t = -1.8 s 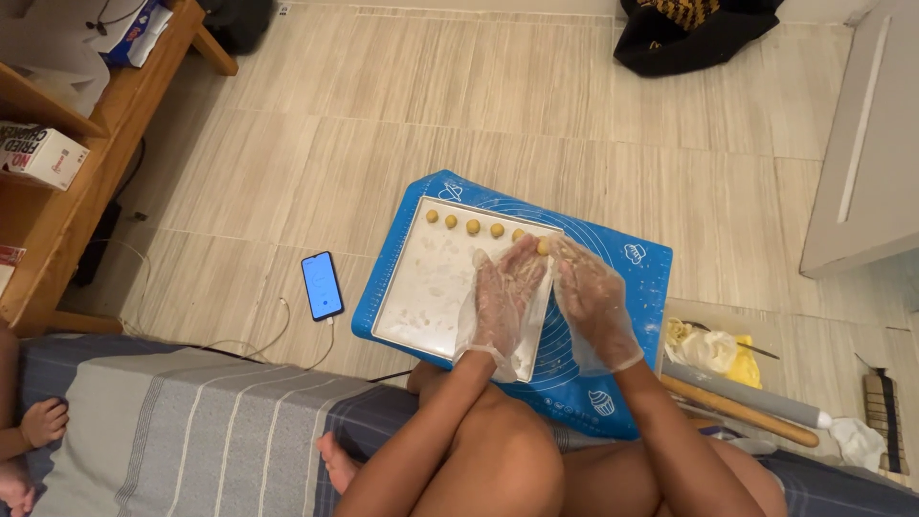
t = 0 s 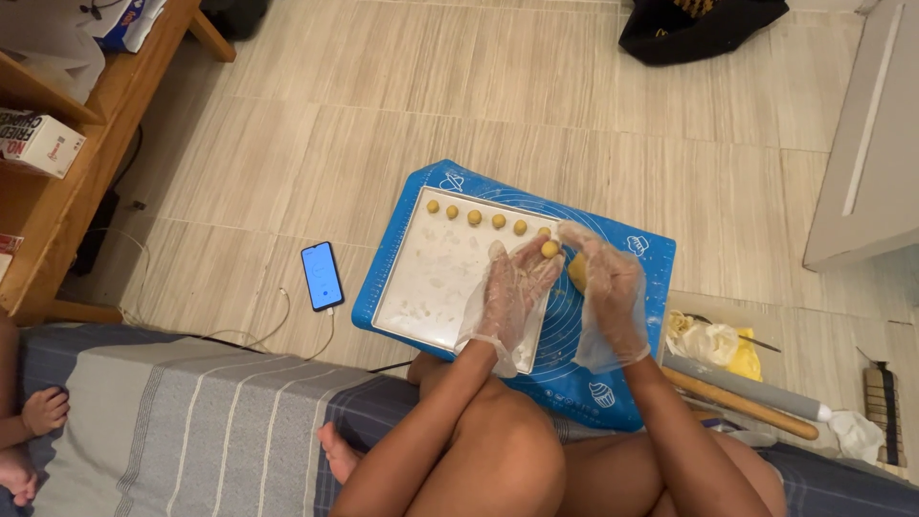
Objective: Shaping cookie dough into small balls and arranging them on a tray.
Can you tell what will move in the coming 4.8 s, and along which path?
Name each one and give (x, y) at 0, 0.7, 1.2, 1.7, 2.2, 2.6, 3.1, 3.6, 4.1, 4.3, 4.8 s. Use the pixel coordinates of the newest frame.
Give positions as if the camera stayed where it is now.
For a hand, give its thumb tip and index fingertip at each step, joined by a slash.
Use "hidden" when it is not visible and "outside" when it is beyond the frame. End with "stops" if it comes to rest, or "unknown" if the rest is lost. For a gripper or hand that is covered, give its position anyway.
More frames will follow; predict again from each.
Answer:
small yellow dough ball: (550, 248) (540, 247) (537, 250) (537, 251) (533, 252) (532, 251) (530, 251) (529, 251) (512, 253) stops
left hand: (493, 240)/(543, 230) (513, 308)/(554, 249) (515, 309)/(561, 253) (487, 276)/(533, 252) (488, 236)/(538, 224) (502, 277)/(515, 237) (496, 239)/(541, 229) (501, 290)/(540, 248) (477, 239)/(500, 233) (482, 244)/(494, 235) (487, 257)/(496, 242)
right hand: (578, 256)/(571, 242) (581, 261)/(580, 250) (569, 260)/(557, 259) (563, 245)/(560, 273) (564, 265)/(542, 261) (534, 272)/(532, 259) (546, 254)/(537, 256) (588, 243)/(558, 233) (628, 231)/(588, 226) (636, 228)/(594, 224) (664, 221)/(638, 227)

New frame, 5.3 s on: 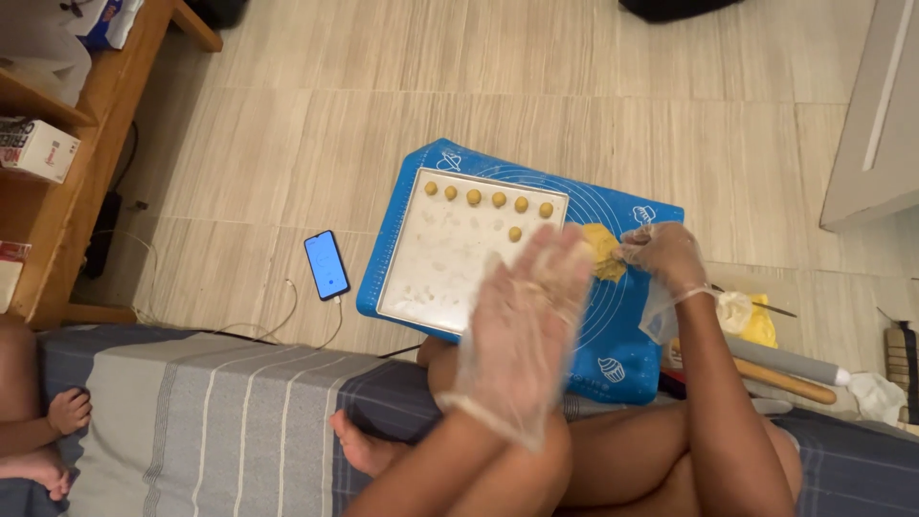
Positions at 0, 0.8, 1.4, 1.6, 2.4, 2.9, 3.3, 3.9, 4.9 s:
left hand: (496, 260)/(539, 238) (506, 273)/(554, 251) (500, 275)/(548, 244) (493, 273)/(539, 239) (515, 240)/(534, 225) (516, 255)/(546, 233) (518, 271)/(554, 233) (499, 260)/(540, 234) (478, 232)/(525, 212)
right hand: (618, 250)/(631, 238) (609, 251)/(619, 241) (619, 251)/(622, 238) (630, 255)/(631, 246) (555, 234)/(557, 226) (565, 249)/(550, 241) (522, 250)/(518, 227) (511, 261)/(513, 244) (518, 254)/(515, 230)

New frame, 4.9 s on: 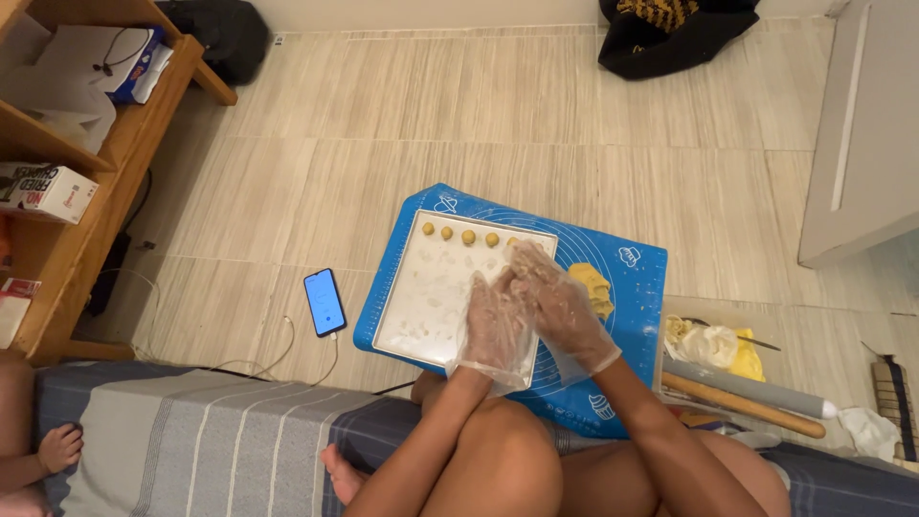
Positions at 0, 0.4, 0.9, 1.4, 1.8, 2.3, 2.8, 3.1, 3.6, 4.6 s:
left hand: (471, 270)/(515, 253) (468, 270)/(511, 248) (470, 267)/(510, 246) (525, 306)/(514, 269) (532, 311)/(524, 280) (530, 305)/(534, 268) (528, 310)/(536, 271) (532, 310)/(537, 273) (526, 304)/(535, 264) (533, 308)/(537, 275)
right hand: (508, 291)/(505, 269) (517, 292)/(519, 275) (508, 290)/(507, 274) (499, 298)/(498, 279) (504, 302)/(502, 277) (509, 295)/(503, 271) (530, 281)/(523, 257) (520, 290)/(514, 260) (530, 283)/(520, 255) (525, 293)/(514, 267)

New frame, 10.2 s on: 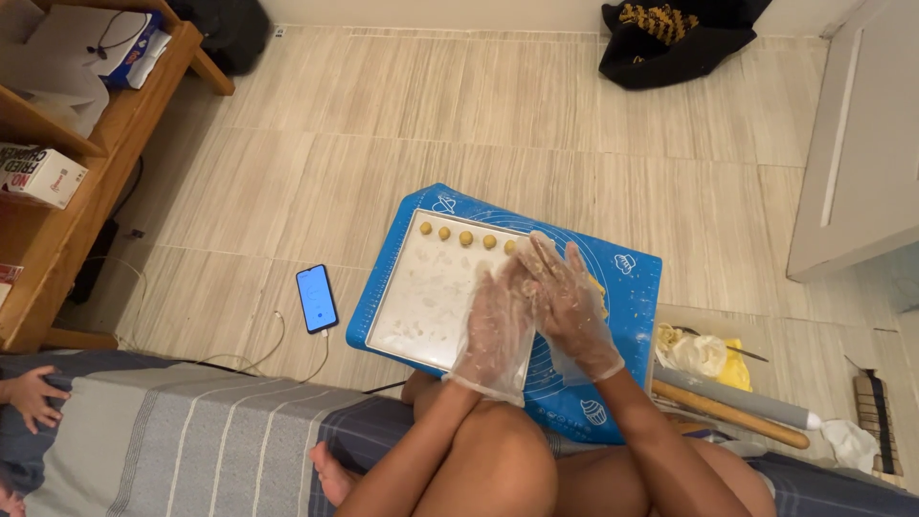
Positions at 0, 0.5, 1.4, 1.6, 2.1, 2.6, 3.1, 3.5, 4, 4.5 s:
left hand: (525, 309)/(536, 273) (516, 304)/(528, 264) (528, 311)/(529, 280) (525, 312)/(539, 274) (523, 311)/(529, 275) (526, 308)/(530, 276) (517, 309)/(535, 269) (516, 309)/(532, 270) (520, 302)/(521, 262) (525, 307)/(525, 271)
right hand: (529, 288)/(519, 259) (532, 295)/(521, 267) (515, 297)/(504, 270) (524, 285)/(515, 258) (511, 297)/(499, 267) (508, 299)/(497, 266) (523, 288)/(513, 258) (522, 289)/(514, 267) (520, 303)/(508, 278) (506, 307)/(494, 282)

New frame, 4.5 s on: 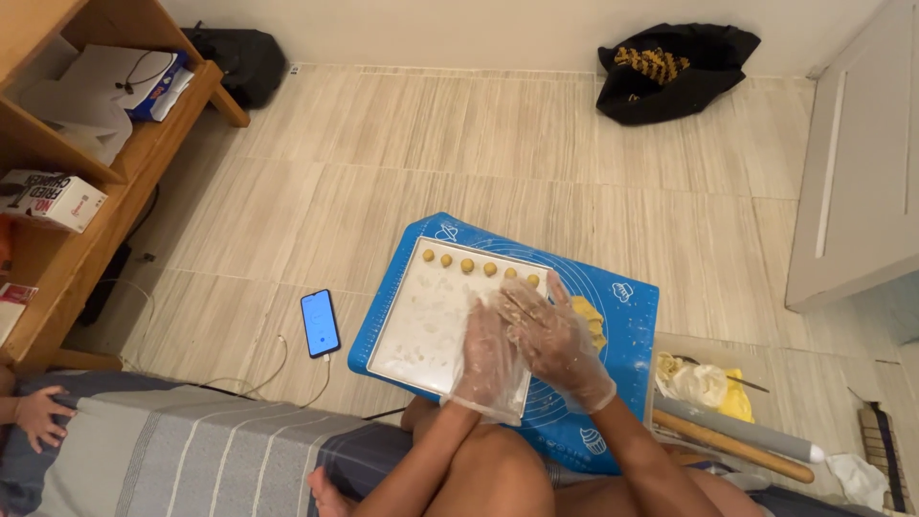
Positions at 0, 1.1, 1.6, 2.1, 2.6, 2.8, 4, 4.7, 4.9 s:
left hand: (525, 331)/(524, 295) (515, 337)/(529, 298) (524, 340)/(532, 308) (525, 338)/(537, 308) (524, 339)/(550, 307) (515, 332)/(531, 288) (520, 334)/(528, 293) (466, 291)/(508, 266) (476, 297)/(512, 277)
right hand: (505, 330)/(494, 306) (520, 322)/(504, 290) (516, 329)/(500, 294) (524, 321)/(512, 290) (540, 315)/(525, 284) (523, 334)/(505, 304) (521, 332)/(505, 300) (523, 318)/(505, 293) (522, 317)/(502, 294)

